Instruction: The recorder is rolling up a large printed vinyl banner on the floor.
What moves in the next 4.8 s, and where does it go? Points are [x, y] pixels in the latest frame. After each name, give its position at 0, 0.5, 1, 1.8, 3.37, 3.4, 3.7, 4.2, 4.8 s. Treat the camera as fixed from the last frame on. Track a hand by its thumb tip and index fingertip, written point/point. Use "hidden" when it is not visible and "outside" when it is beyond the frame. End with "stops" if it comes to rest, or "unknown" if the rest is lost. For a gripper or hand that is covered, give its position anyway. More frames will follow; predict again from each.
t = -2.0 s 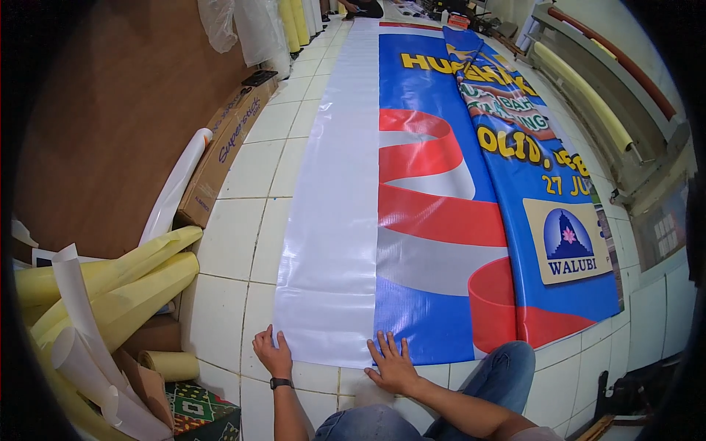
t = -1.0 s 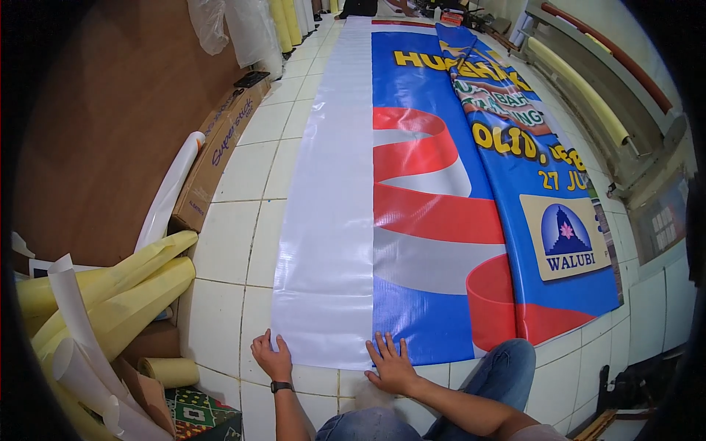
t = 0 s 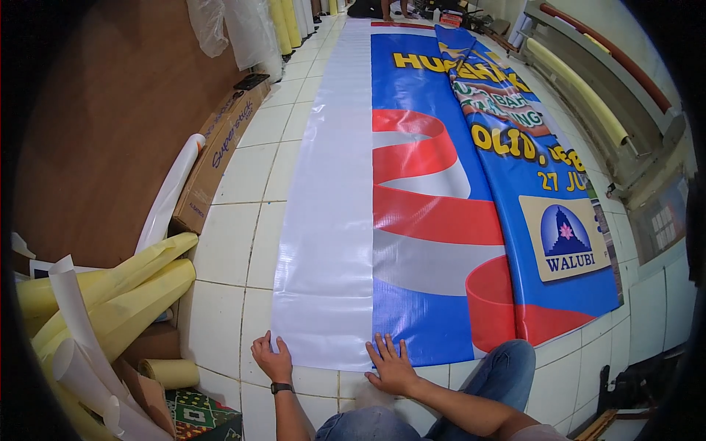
large blue printed vinyl banner: [437, 189] [437, 188] [435, 190] [419, 228] [443, 197] [442, 198] [448, 199] [451, 199] [458, 198]

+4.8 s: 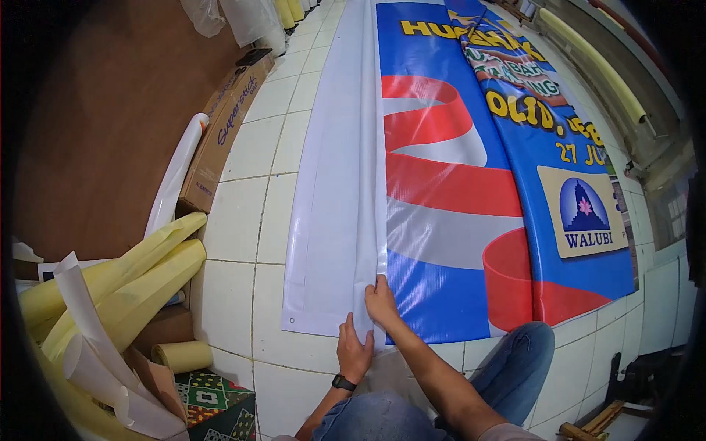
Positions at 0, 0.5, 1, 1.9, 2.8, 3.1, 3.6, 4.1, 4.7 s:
large blue printed vinyl banner: [474, 165] [481, 170] [486, 194] [502, 198] [520, 193] [524, 194] [538, 214] [540, 220] [537, 172]
left hand: [370, 332]/[349, 313] [376, 352]/[364, 346] [375, 346]/[381, 348] [403, 354]/[408, 330] [454, 352]/[457, 325] [469, 352]/[479, 327] [473, 345]/[477, 307] [470, 346]/[474, 316] [487, 344]/[497, 318]
right hand: [364, 281]/[374, 274] [368, 270]/[396, 245] [388, 270]/[406, 254] [406, 288]/[435, 258] [460, 286]/[479, 264] [469, 284]/[489, 263] [481, 281]/[495, 267] [467, 293]/[495, 271] [486, 290]/[511, 272]

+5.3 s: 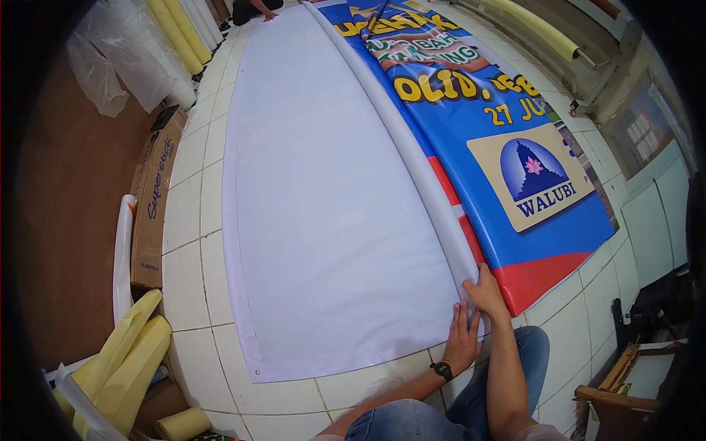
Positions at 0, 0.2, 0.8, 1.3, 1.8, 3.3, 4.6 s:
large blue printed vinyl banner: [469, 143] [472, 145] [478, 142] [398, 181] [357, 188] [392, 183] [360, 213]
left hand: [476, 336]/[475, 307] [476, 340]/[474, 304] [467, 355]/[464, 316] [306, 393]/[283, 381] [260, 398]/[247, 397] [255, 398]/[241, 392] [266, 396]/[256, 380]
right hand: [466, 282]/[478, 266] [471, 279]/[474, 268] [458, 282]/[469, 256] [281, 354]/[294, 339] [330, 333]/[331, 300] [549, 210]/[556, 181] [260, 365]/[279, 353]

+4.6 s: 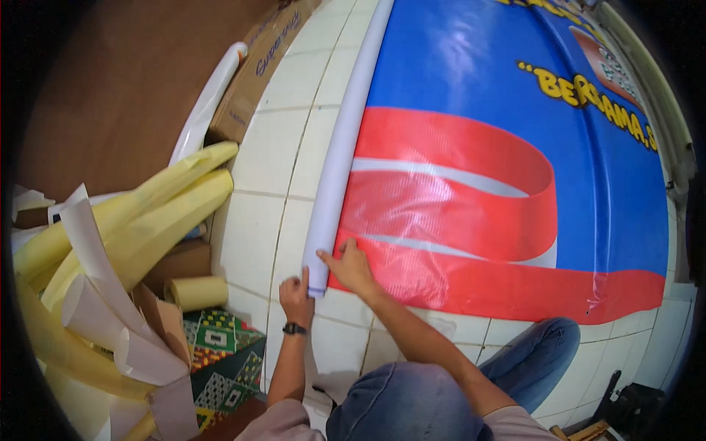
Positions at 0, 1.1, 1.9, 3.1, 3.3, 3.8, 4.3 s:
large blue printed vinyl banner: [485, 154] [527, 129] [544, 127] [565, 178] [574, 158] [568, 148] [574, 151]
left hand: [304, 287]/[305, 266] [350, 295]/[340, 273] [391, 308]/[394, 286] [433, 319]/[448, 292] [437, 318]/[454, 293] [425, 312]/[420, 283] [437, 310]/[434, 280]
right hand: [321, 252]/[344, 248] [363, 249]/[385, 227] [405, 252]/[433, 227] [445, 268]/[475, 241] [447, 273]/[475, 251] [427, 268]/[449, 251] [443, 270]/[476, 246]

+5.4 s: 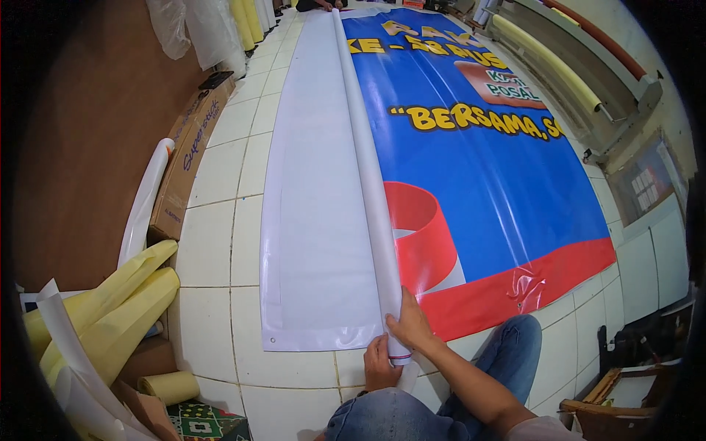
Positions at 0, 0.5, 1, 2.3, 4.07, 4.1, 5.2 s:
large blue printed vinyl banner: [474, 176] [484, 174] [500, 175] [526, 189] [439, 216] [440, 215] [476, 162]
left hand: [401, 359]/[391, 336] [428, 353]/[429, 324] [454, 353]/[465, 332] [495, 348]/[508, 328] [355, 346]/[330, 330] [359, 346]/[333, 329] [431, 336]/[415, 314]
right hand: [388, 315]/[408, 286] [420, 302]/[439, 277] [442, 301]/[460, 278] [502, 286]/[515, 271] [362, 320]/[366, 302] [365, 319]/[368, 301] [432, 307]/[448, 283]

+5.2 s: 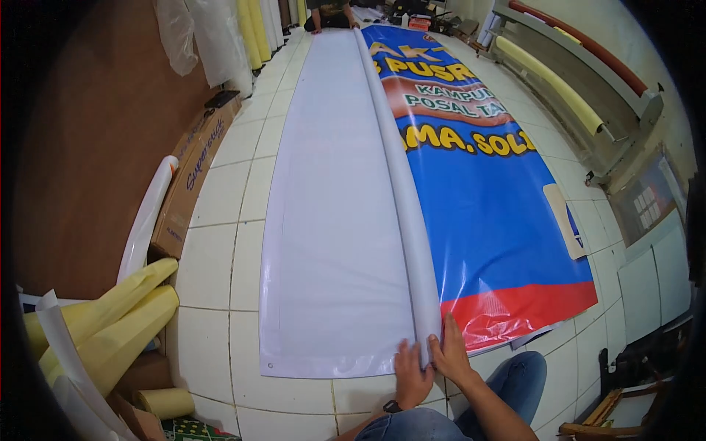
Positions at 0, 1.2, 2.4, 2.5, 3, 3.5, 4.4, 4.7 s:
large blue printed vinyl banner: [480, 193] [463, 182] [462, 179] [461, 176] [484, 173] [496, 176] [456, 173] [435, 175]
left hand: [429, 365]/[413, 344] [375, 370]/[355, 352] [386, 380]/[379, 362] [402, 387]/[400, 368] [439, 379]/[432, 346] [468, 369]/[466, 341] [352, 374]/[335, 358] [324, 374]/[307, 360]
right hand: [431, 337]/[448, 314] [373, 334]/[380, 323] [389, 347]/[400, 322] [389, 349]/[404, 324] [437, 339]/[454, 314] [470, 315]/[491, 294] [345, 328]/[360, 316] [330, 346]/[344, 333]

